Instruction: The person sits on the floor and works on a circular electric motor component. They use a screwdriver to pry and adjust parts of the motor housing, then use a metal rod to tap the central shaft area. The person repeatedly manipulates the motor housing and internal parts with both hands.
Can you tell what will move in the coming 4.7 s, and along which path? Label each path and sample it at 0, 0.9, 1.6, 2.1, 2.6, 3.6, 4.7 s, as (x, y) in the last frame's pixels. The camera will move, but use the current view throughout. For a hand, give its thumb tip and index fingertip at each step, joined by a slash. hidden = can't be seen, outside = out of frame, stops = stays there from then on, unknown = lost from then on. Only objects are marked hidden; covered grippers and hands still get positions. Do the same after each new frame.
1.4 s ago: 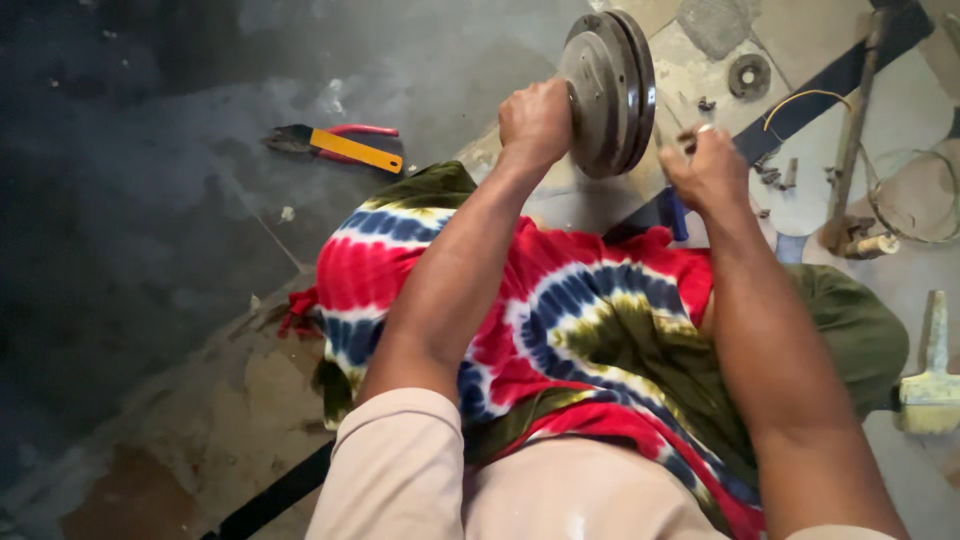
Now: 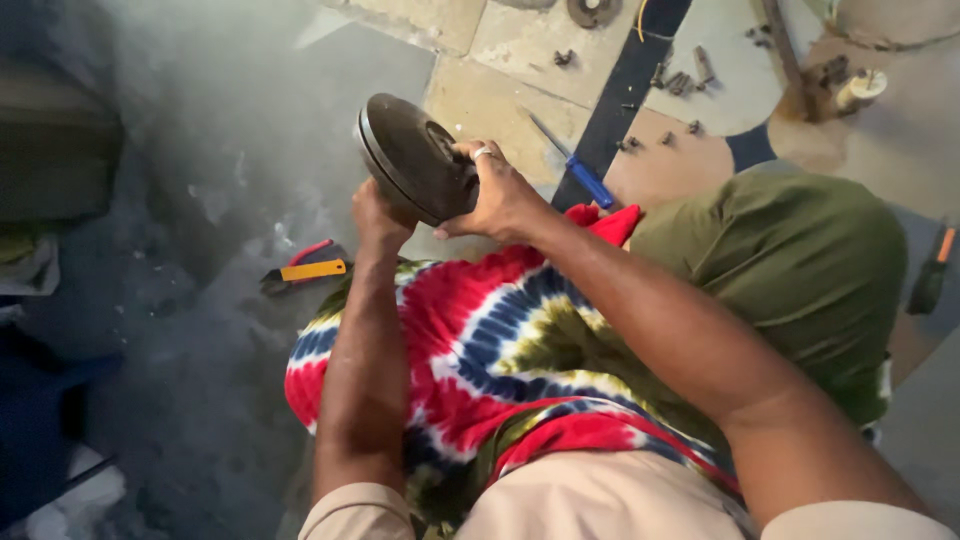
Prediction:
round metal motor housing: (417, 159) (411, 166) (420, 156) (433, 149) (444, 141) (452, 129) (434, 119)
left hand: (421, 192)/(410, 176) (395, 171)/(399, 166) (432, 185)/(414, 169) (430, 172)/(415, 159) (427, 180)/(419, 163) (403, 142)/(404, 149) (433, 142)/(391, 97)
right hand: (441, 235)/(459, 148) (444, 240)/(447, 150) (428, 218)/(450, 144) (442, 210)/(464, 147) (466, 192)/(477, 134) (480, 165)/(487, 118) (468, 156)/(478, 120)

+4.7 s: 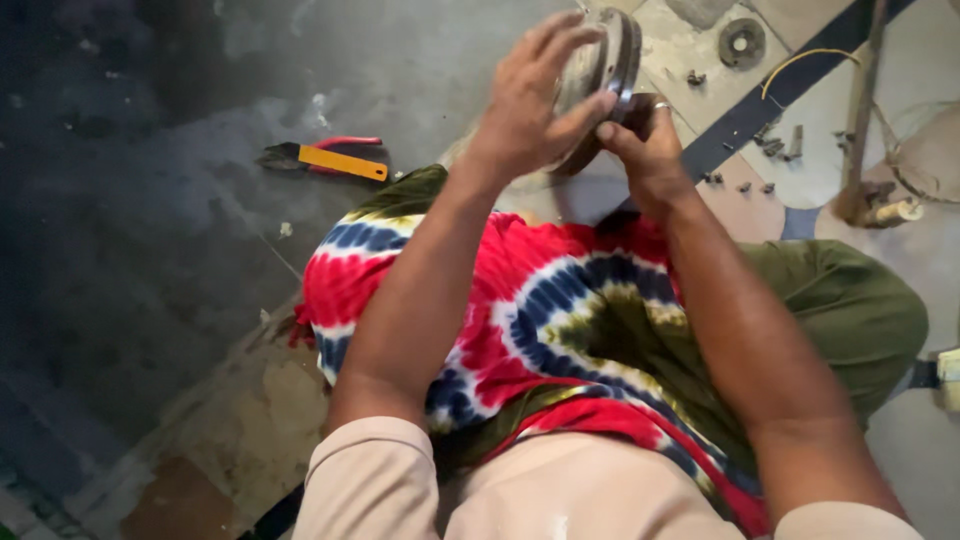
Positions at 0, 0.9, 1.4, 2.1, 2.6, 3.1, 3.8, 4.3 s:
round metal motor housing: (600, 83) (577, 75) (587, 90) (592, 100) (577, 101) (569, 106) (571, 100) (591, 101)
left hand: (597, 102)/(586, 40) (570, 68)/(564, 37) (585, 97)/(577, 49) (557, 70)/(568, 64) (559, 78)/(538, 61) (550, 80)/(538, 54) (516, 64)/(513, 41) (529, 66)/(524, 49)
right hand: (610, 132)/(620, 105) (593, 130)/(598, 121) (586, 129)/(592, 135) (565, 150)/(624, 112) (545, 146)/(592, 107) (622, 90)/(625, 96) (622, 88)/(620, 98) (635, 92)/(662, 90)

